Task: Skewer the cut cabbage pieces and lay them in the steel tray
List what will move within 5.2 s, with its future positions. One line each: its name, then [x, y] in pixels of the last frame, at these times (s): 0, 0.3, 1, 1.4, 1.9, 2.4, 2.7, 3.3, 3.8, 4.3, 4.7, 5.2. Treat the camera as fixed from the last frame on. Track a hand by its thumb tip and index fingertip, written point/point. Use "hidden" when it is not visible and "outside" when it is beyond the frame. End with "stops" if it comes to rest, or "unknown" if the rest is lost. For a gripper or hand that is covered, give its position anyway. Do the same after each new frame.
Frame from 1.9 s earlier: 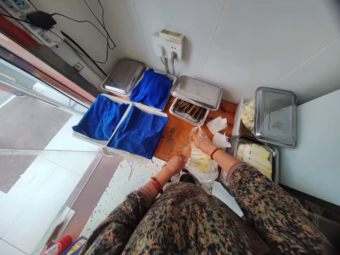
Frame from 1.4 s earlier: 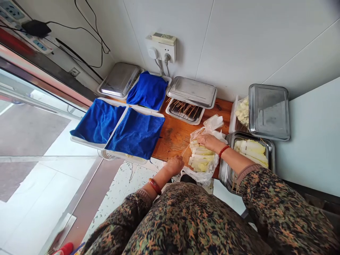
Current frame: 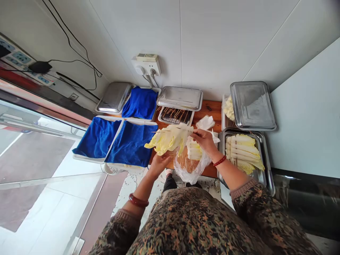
bunch of cabbage skewers: [170, 139] [173, 133] [177, 120] [168, 114] [191, 129] [236, 140] [262, 148] [259, 137] [250, 137] [241, 134] [234, 134] [239, 140]
left hand: [172, 155]/[171, 146] [186, 150]/[185, 142] [197, 132]/[197, 133] [187, 129]/[188, 133] [208, 148]/[207, 152] [252, 169]/[248, 171] [269, 183]/[266, 173] [271, 173]/[266, 173] [264, 170]/[255, 176] [248, 163]/[245, 168] [243, 161]/[239, 170] [235, 158]/[231, 164]
right hand: [191, 134]/[190, 137] [192, 135]/[191, 138] [192, 135]/[190, 139] [201, 143]/[198, 142] [205, 157]/[203, 158] [251, 173]/[241, 169] [270, 181]/[263, 174] [266, 178]/[260, 172] [259, 173]/[248, 170] [251, 169]/[242, 165] [238, 166]/[232, 163] [233, 169]/[228, 167]

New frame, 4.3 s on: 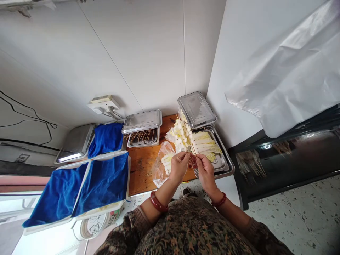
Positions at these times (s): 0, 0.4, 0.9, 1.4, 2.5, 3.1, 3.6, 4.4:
bunch of cabbage skewers: [182, 135] [179, 137] [186, 140] [186, 140] [183, 152] [181, 162] [197, 163] [193, 146]
left hand: [192, 154]/[193, 159] [189, 154]/[190, 162] [186, 155]/[187, 161] [189, 156]/[192, 159] [176, 157]/[174, 138] [178, 163]/[180, 155] [193, 162]/[193, 158] [164, 146]/[167, 145]
right hand: [197, 158]/[194, 157] [190, 160]/[188, 159] [187, 163]/[187, 164] [185, 165]/[184, 166] [214, 155]/[207, 156] [202, 158]/[198, 159] [217, 148]/[213, 151] [217, 157]/[212, 158]

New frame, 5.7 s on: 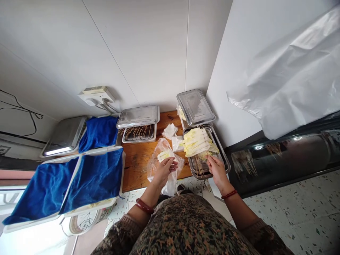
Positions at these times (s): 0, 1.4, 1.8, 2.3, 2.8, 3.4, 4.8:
bunch of cabbage skewers: [198, 142] [162, 151] [166, 154] [169, 154] [164, 148] [132, 155] [146, 157]
clear plastic bag: [166, 166] hidden [162, 173] [158, 173] [157, 172] stops
right hand: [208, 156]/[205, 158] [175, 167]/[174, 170] [179, 167]/[178, 170] [179, 165]/[179, 168] [175, 163]/[175, 166] [145, 169]/[144, 176] unknown

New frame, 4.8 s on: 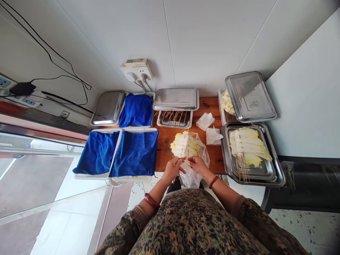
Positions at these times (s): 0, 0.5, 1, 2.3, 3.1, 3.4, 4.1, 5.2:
bunch of cabbage skewers: [184, 145] [183, 150] [186, 149] [185, 135] [181, 131] [180, 131] [203, 127] [210, 137]
smaller bunch of cabbage skewers: hidden hidden hidden [204, 163] [210, 166] [216, 162] [247, 150] [254, 143]
left hand: [183, 159]/[184, 163] [183, 166]/[182, 173] [185, 166]/[187, 173] [187, 149]/[188, 154] [186, 143]/[187, 146] [187, 141]/[188, 144] [206, 140]/[206, 145] [214, 150]/[213, 155]

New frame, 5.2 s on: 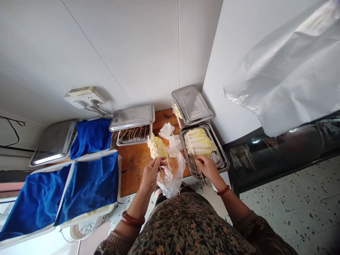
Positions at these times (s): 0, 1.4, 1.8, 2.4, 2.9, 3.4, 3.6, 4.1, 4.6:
bunch of cabbage skewers: [157, 147] [185, 135] [189, 138] [203, 147] [190, 139] [169, 140] [162, 141] [156, 142] [178, 142]
left hand: [162, 158]/[165, 163] [180, 155]/[181, 158] [179, 155]/[179, 158] [187, 150]/[185, 152] [177, 153]/[177, 159] [160, 164]/[164, 160] [155, 163]/[157, 162] [162, 162]/[163, 162] [154, 162]/[155, 162]

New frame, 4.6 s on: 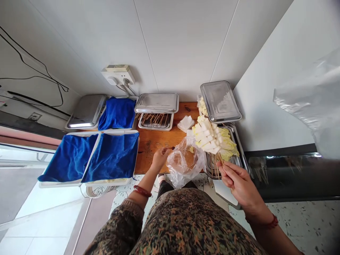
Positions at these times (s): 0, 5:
bunch of cabbage skewers: [208, 136] [184, 148]
clear plastic bag: [185, 162] [181, 153]
left hand: [172, 150]/[172, 149] [171, 140]/[171, 137]
right hand: [222, 167]/[217, 167] [194, 164]/[190, 164]

